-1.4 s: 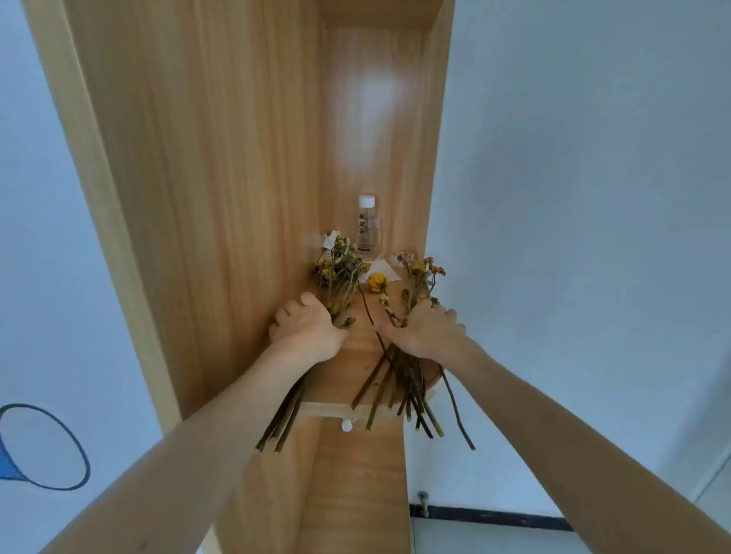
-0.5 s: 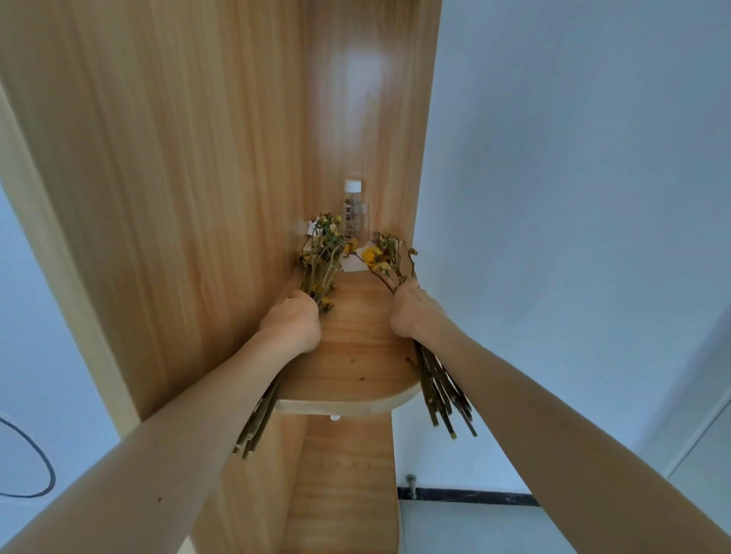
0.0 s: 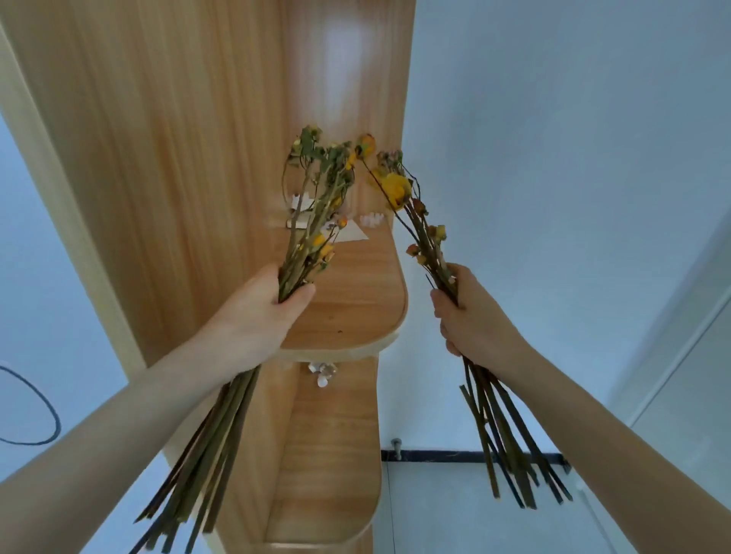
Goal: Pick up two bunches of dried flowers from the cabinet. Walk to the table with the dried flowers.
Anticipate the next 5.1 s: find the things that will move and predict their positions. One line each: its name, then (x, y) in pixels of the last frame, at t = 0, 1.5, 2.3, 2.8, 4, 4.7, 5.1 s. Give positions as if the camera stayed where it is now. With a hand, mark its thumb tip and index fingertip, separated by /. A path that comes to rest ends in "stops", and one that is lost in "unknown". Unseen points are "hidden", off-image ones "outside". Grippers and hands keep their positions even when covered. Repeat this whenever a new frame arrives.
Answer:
bunch of leafy dried flowers: (274, 314) outside outside outside hidden hidden hidden
bunch of dried yellow and pink roses: (459, 314) outside hidden hidden hidden hidden hidden
left hand: (314, 280)/(300, 296) outside outside unknown
right hand: (433, 287)/(429, 270) outside unknown

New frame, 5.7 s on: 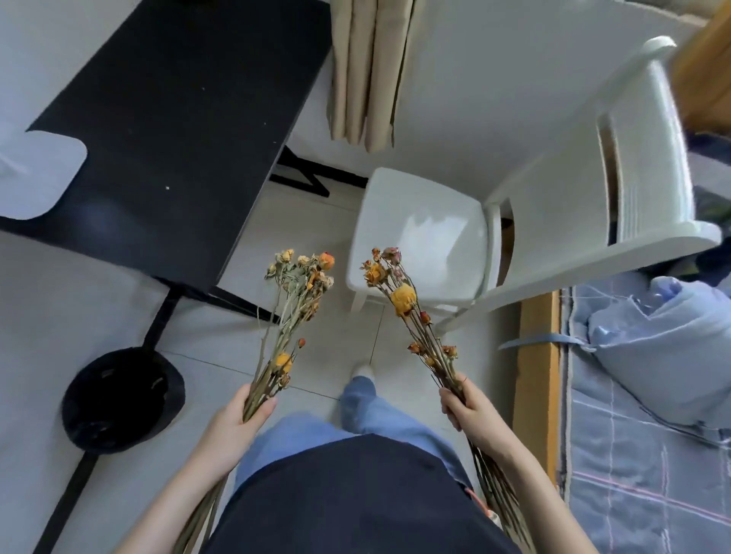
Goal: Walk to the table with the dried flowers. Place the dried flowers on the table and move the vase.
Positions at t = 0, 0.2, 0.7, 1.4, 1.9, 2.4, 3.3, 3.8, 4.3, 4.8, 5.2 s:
bunch of leafy dried flowers: (263, 391) (288, 344) (269, 246) (159, 166) (162, 111) (198, 36) (222, 45) (240, 50) stops
bunch of dried yellow and pink roses: (450, 386) (463, 329) (425, 237) (308, 114) (268, 42) outside (246, 26) (263, 33) stops
left hand: (276, 397)/(274, 390) (301, 351)/(298, 347) (284, 248)/(283, 247) (175, 160)/(175, 163) (177, 106)/(174, 109) (208, 27)/(208, 36) (223, 34)/(226, 58) (199, 8)/(190, 12) outside outside outside
right hand: (443, 392)/(444, 398) (455, 335)/(455, 337) (418, 244)/(421, 249) (305, 126)/(304, 125) (272, 56)/(272, 58) (258, 3)/(254, 5) (233, 37)/(228, 36) (226, 6)/(226, 14) outside outside outside

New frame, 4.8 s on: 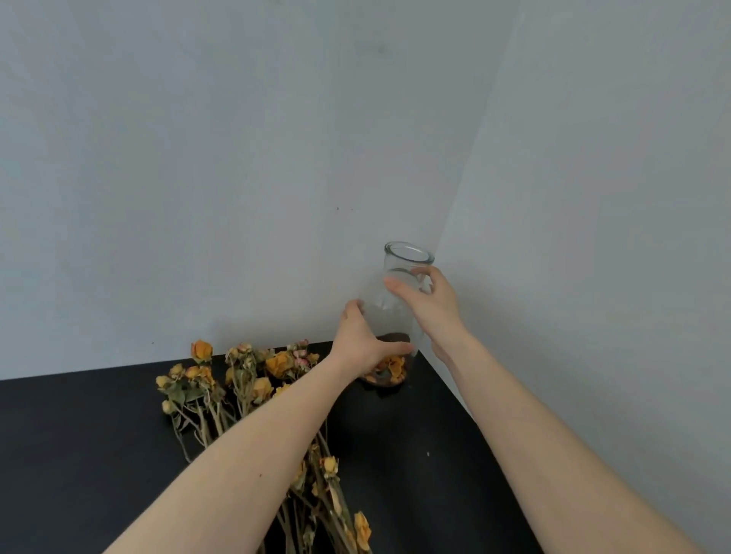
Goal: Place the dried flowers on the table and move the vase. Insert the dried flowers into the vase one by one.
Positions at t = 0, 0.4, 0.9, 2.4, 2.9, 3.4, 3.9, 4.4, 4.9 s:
clear glass vase with petals: (394, 314) (372, 271) (1, 477) outside stops
leafy dried stem with pale roses: hidden hidden hidden hidden outside (255, 541) outside outside outside
thin dark stem with small orange rose: hidden hidden hidden hidden hidden (332, 535) (332, 498) (348, 445) (350, 439)
left hand: (414, 345)/(362, 297) (397, 306)/(333, 248) outside unknown
right hand: (385, 277)/(405, 270) (356, 217)/(387, 204) outside/(65, 305) (286, 511)/(290, 505) (316, 532)/(327, 513) (316, 532)/(330, 508) (321, 496)/(327, 500) (337, 437)/(332, 446) (338, 431)/(329, 443)

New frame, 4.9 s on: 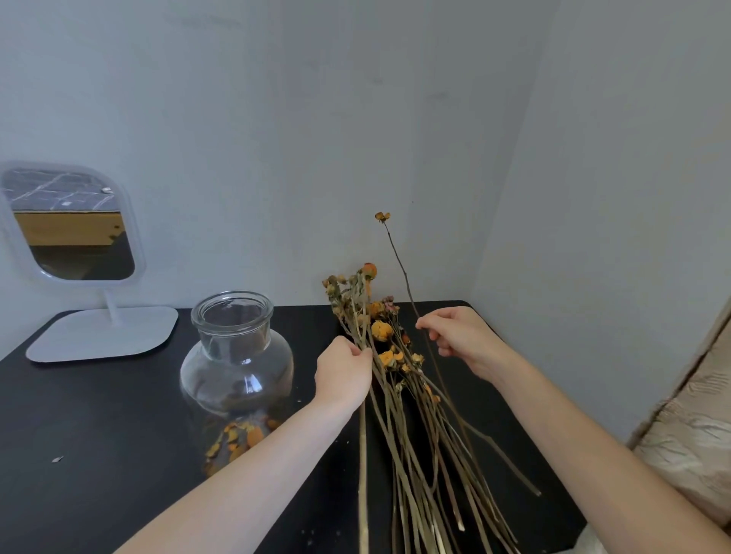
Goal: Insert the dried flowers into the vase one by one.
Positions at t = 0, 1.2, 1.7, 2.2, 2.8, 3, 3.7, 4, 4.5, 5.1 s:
leafy dried stem with pale roses: (364, 377) (187, 34) (125, 25) (195, 198) (219, 274) stops
thin dark stem with small orange rose: (423, 327) (411, 120) (360, 47) (280, 185) (250, 270) (236, 272) stops
dried stem with tightly clustered buds: hidden (337, 379) (337, 379) (337, 379) (337, 379) (337, 379) (337, 379) (373, 411) (375, 411) (371, 395)
branched dried stem with buds and leaves: hidden (374, 406) (374, 406) (374, 406) (374, 406) (374, 406) (374, 406) (377, 400) (373, 397) (403, 332)
left hand: (364, 344)/(364, 352) (182, 36)/(208, 48) (116, 23)/(142, 34) (194, 201)/(206, 214) (209, 274)/(213, 278) (195, 289)/(185, 295) (359, 393)/(355, 401) (364, 393)/(360, 404) (374, 402)/(363, 417) (366, 379)/(366, 404)
right hand: (416, 321)/(411, 327) (407, 124)/(402, 125) (358, 49)/(347, 43) (279, 177)/(271, 186) (247, 272)/(252, 272) (265, 275)/(269, 273) (389, 372)/(392, 371) (350, 377)/(361, 379) (354, 385)/(360, 388) (393, 325)/(396, 337)

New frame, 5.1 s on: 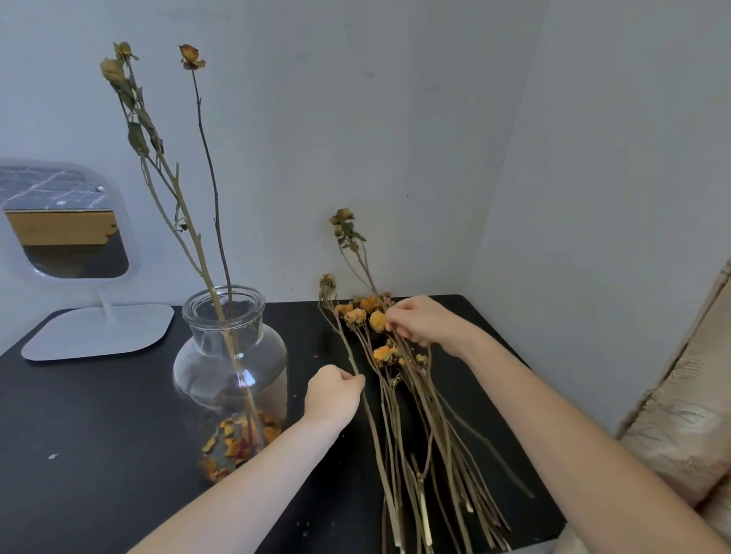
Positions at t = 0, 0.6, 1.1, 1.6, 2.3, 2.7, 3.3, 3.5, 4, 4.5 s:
dried stem with tightly clustered buds: (362, 388) (357, 293) (62, 18) (76, 82) (180, 264) (187, 263) stops
branched dried stem with buds and leaves: (395, 326) (424, 240) (368, 86) (309, 104) (262, 239) (257, 253) stops
dried rose with large yellow bloom: hidden hidden hidden hidden hidden hidden (385, 410) (385, 410) (383, 385) (385, 363)
dried orange rosebud with drooping petal: hidden (444, 401) (444, 401) (444, 401) (444, 401) (444, 401) (444, 401) (444, 401) (456, 394) (456, 393)
left hand: (360, 373)/(360, 398) (359, 282)/(367, 288) (103, 40)/(116, 56) (104, 98)/(122, 111) (196, 262)/(198, 270) (194, 265)/(189, 265) (380, 403)/(383, 406) (390, 376)/(384, 383) (373, 360)/(377, 379) (378, 332)/(382, 346)
right hand: (386, 319)/(389, 331) (423, 221)/(413, 233) (375, 90)/(359, 91) (315, 97)/(296, 112) (253, 229)/(255, 238) (252, 248)/(254, 259) (424, 343)/(420, 347) (426, 366)/(430, 372) (416, 372)/(424, 383) (436, 375)/(441, 382)

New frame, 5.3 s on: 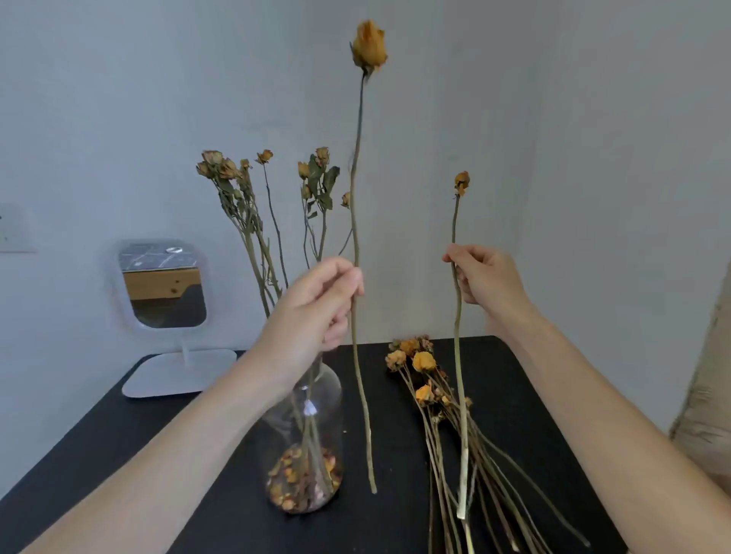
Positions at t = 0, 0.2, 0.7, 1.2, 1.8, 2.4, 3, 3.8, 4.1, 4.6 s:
clear glass vase with petals: (302, 428) (302, 428) (302, 428) (302, 428) (302, 428) (309, 416) (310, 416) (303, 413) stops
dried rose with large yellow bloom: (355, 280) (227, 163) (200, 127) (288, 275) (287, 306) stops
dried orange rosebud with drooping petal: (458, 303) (431, 286) (407, 191) (411, 184) (379, 216) (325, 303) (327, 300) (321, 307) stops
left hand: (356, 272)/(366, 298) (228, 157)/(237, 180) (195, 118)/(210, 142) (297, 270)/(302, 283) (294, 385)/(284, 331) (336, 373)/(311, 329) (332, 373)/(305, 337) (419, 430)/(416, 425) (435, 406)/(419, 416) (425, 409)/(425, 427)
right hand: (450, 245)/(439, 258) (427, 224)/(415, 238) (427, 150)/(413, 164) (435, 156)/(419, 171) (391, 197)/(379, 207) (318, 302)/(321, 311) (322, 277)/(318, 296) (459, 385)/(454, 389) (455, 409)/(464, 418) (458, 399)/(463, 414)

